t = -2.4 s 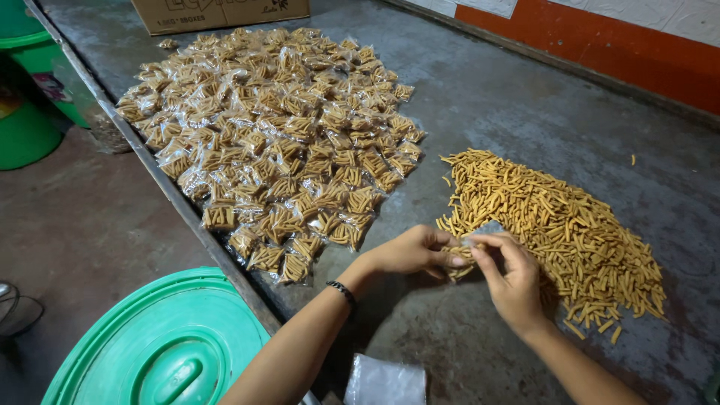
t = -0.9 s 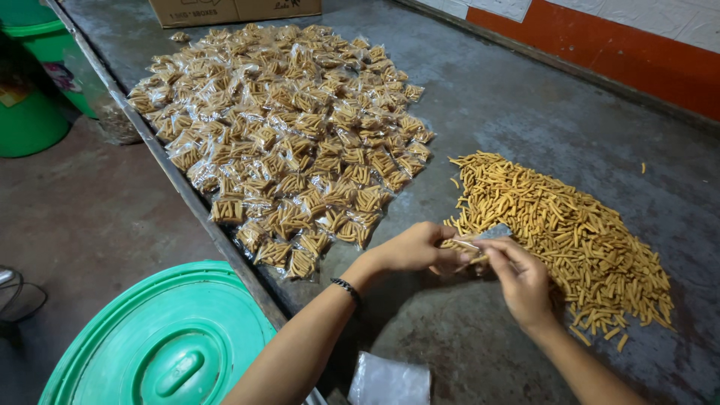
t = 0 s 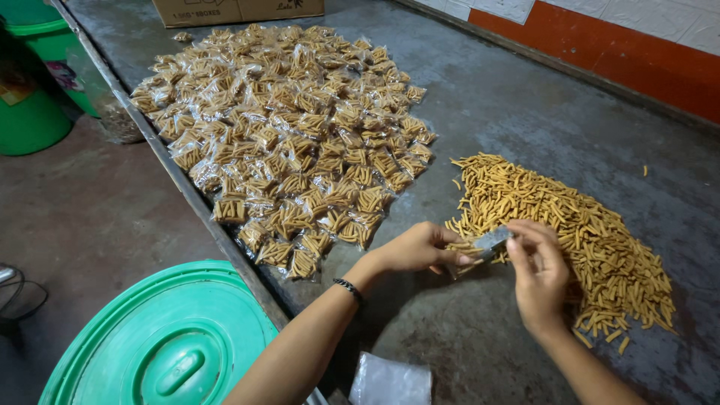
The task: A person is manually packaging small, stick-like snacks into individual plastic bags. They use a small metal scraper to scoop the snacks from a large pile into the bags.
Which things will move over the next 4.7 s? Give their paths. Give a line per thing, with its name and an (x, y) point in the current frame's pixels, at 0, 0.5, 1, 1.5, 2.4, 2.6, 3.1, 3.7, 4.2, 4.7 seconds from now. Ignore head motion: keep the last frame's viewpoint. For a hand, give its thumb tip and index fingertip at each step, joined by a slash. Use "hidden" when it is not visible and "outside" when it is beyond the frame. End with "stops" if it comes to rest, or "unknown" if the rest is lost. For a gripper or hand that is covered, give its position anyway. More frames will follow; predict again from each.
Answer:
small clear snack bag: (466, 254) (470, 265) (470, 259) (471, 265) (467, 255) (462, 260) (454, 266) (465, 257) (468, 256) (477, 259)
left hand: (470, 263)/(472, 257) (473, 266)/(477, 262) (468, 275)/(470, 264) (471, 271)/(475, 266) (471, 274)/(478, 237) (466, 279)/(478, 242) (457, 276)/(480, 238) (467, 277)/(482, 236) (479, 274)/(465, 262) (479, 262)/(476, 251)
right hand: (510, 239)/(508, 228) (483, 253)/(482, 250) (480, 254)/(478, 241) (492, 251)/(487, 235) (504, 246)/(485, 240) (500, 246)/(496, 235) (464, 268)/(463, 257) (510, 245)/(512, 239) (485, 254)/(480, 248) (495, 246)/(493, 255)

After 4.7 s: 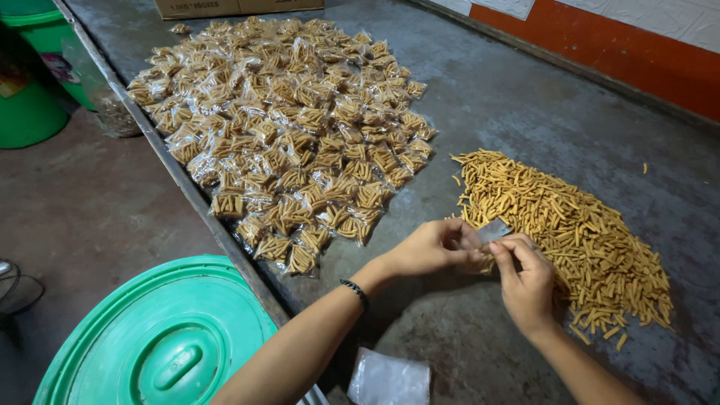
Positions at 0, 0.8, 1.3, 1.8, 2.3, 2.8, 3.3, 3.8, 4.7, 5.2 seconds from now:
small metal scraper: (492, 231) (492, 231) (492, 231) (492, 231) (492, 231) (515, 244) (508, 230) (509, 221) (482, 231) (506, 221)
small clear snack bag: (478, 256) (484, 256) (496, 234) (487, 256) (300, 175) hidden hidden hidden hidden hidden
small clear snack bag: hidden hidden hidden hidden hidden (394, 382) (390, 312) (422, 221) (438, 252) (452, 264)
left hand: (480, 259)/(476, 248) (472, 254)/(475, 256) (482, 237)/(466, 240) (485, 250)/(496, 248) (297, 167)/(289, 170) (399, 376)/(397, 355) (390, 315)/(387, 319) (428, 223)/(422, 233) (441, 250)/(438, 249) (450, 276)/(458, 259)
right hand: (496, 244)/(494, 253) (498, 245)/(494, 254) (505, 247)/(512, 262) (504, 244)/(499, 242) (469, 266)/(463, 258) (474, 252)/(471, 245) (499, 235)/(498, 239) (502, 236)/(497, 231) (481, 246)/(475, 247) (502, 238)/(496, 234)

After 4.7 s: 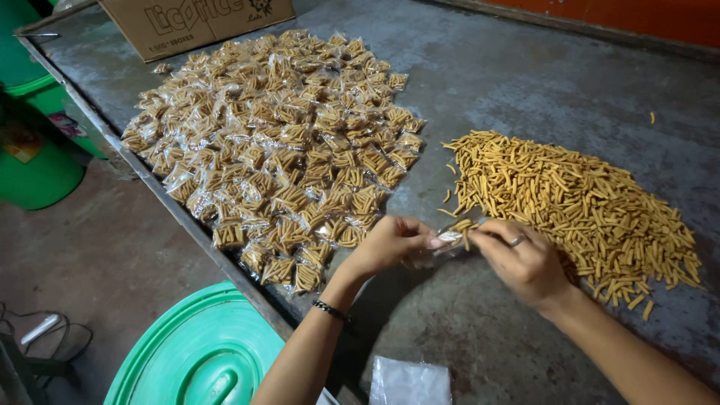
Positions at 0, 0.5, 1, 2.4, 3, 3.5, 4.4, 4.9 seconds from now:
small metal scraper: (461, 232) (479, 220) hidden (507, 199) (485, 241) stops
small clear snack bag: (439, 247) (453, 258) (444, 231) (449, 251) (468, 273) (461, 266) (465, 272) (461, 260)
left hand: (441, 245)/(439, 244) (452, 271)/(459, 252) (445, 245)/(449, 229) (451, 260)/(459, 253) (419, 210)/(458, 221) (453, 273)/(457, 267) (457, 281)/(461, 269) (461, 264)/(461, 251)
right hand: (480, 235)/(473, 237) (497, 225)/(489, 224) (509, 290)/(516, 292) (530, 211)/(523, 202) (478, 260)/(489, 268) (488, 237)/(478, 244) (471, 252)/(463, 247) (466, 247)/(471, 255)

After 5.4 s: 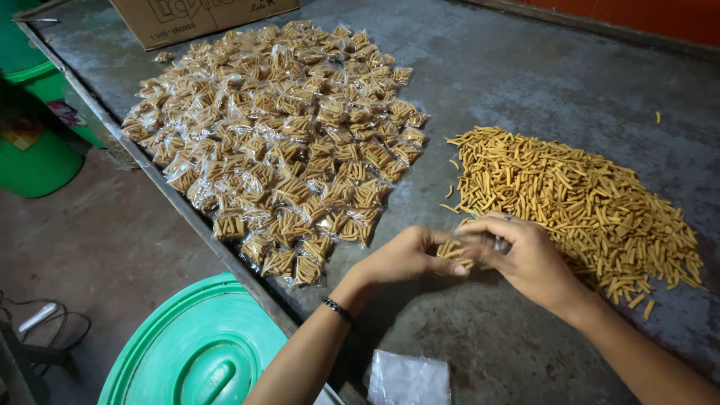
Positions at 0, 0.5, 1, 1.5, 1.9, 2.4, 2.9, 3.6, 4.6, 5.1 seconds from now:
small metal scraper: (497, 243) (497, 243) (497, 243) (497, 243) (497, 243) (497, 243) (497, 243) (473, 284) (498, 208) (507, 207)
small clear snack bag: (457, 255) (462, 254) (468, 250) (463, 211) (467, 215) (462, 232) (293, 183) hidden hidden hidden
small clear snack bag: hidden hidden hidden hidden hidden hidden hidden (399, 311) (427, 231) (429, 236)
left hand: (470, 272)/(472, 259) (467, 271)/(470, 262) (457, 239)/(459, 230) (453, 225)/(450, 218) (458, 225)/(449, 223) (440, 228)/(452, 220) (301, 176)/(282, 174) (396, 314)/(396, 306) (429, 223)/(431, 219) (435, 227)/(433, 224)
right hand: (459, 246)/(457, 240) (464, 243)/(463, 244) (476, 236)/(469, 238) (471, 230)/(479, 227) (476, 222)/(478, 236) (478, 231)/(458, 234) (450, 260)/(459, 264) (479, 280)/(483, 290) (503, 210)/(503, 208) (507, 205)/(509, 202)

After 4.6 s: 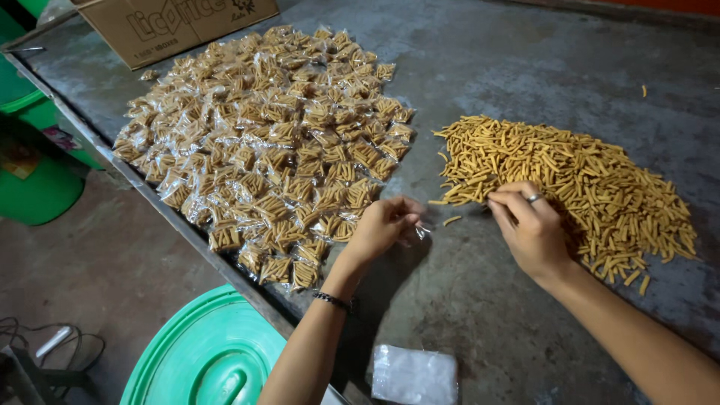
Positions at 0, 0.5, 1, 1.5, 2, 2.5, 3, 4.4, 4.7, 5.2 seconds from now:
small metal scraper: (478, 200) (485, 199) (483, 197) (456, 204) (463, 199) (497, 180) stops
small clear snack bag: (419, 226) (421, 231) (426, 218) (429, 234) (445, 236) (450, 246) (449, 249) (451, 245) (448, 235) (447, 210)
left hand: (419, 219)/(422, 214) (426, 222)/(424, 219) (421, 207)/(425, 211) (434, 222)/(434, 216) (452, 253)/(457, 234) (456, 259)/(455, 245) (457, 263)/(457, 253) (459, 258)/(462, 250) (457, 248)/(457, 225) (443, 218)/(435, 212)
right hand: (491, 199)/(490, 198) (494, 194)/(495, 192) (500, 190)/(498, 185) (477, 209)/(474, 207) (487, 201)/(478, 200) (449, 233)/(445, 227) (458, 234)/(449, 229) (465, 218)/(459, 222) (454, 222)/(455, 226) (462, 219)/(468, 220)

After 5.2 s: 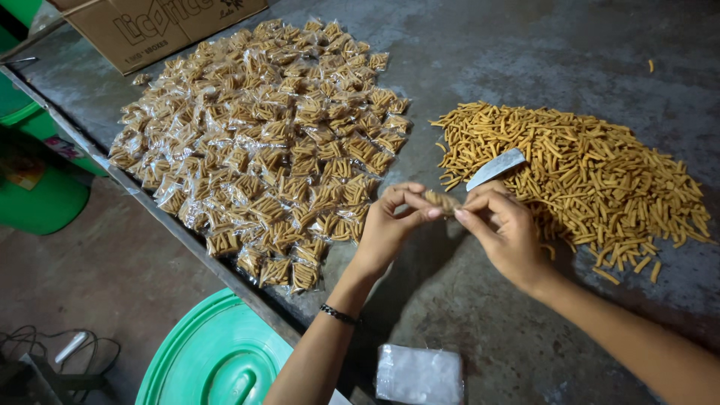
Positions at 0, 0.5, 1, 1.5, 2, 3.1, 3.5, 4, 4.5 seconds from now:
small metal scraper: (496, 168) (496, 168) (496, 168) (496, 168) (479, 174) (488, 193) (472, 196) (469, 201) (461, 215)
small clear snack bag: (442, 204) (457, 215) (449, 232) (256, 107) hidden hidden hidden hidden hidden
small clear snack bag: hidden hidden hidden hidden (428, 366) (423, 213) (427, 221) (426, 226) (428, 233)
left hand: (438, 212)/(430, 206) (451, 222)/(452, 204) (435, 237)/(443, 222) (266, 104)/(263, 112) (411, 363)/(411, 341) (426, 210)/(425, 207) (420, 212)/(422, 218) (424, 220)/(426, 226) (433, 222)/(434, 217)
right hand: (458, 212)/(464, 212) (462, 218)/(478, 224) (463, 221)/(458, 218) (448, 226)/(448, 236) (505, 183)/(478, 162) (508, 199)/(507, 195) (491, 207)/(486, 208) (490, 209)/(487, 211) (480, 219)/(475, 220)

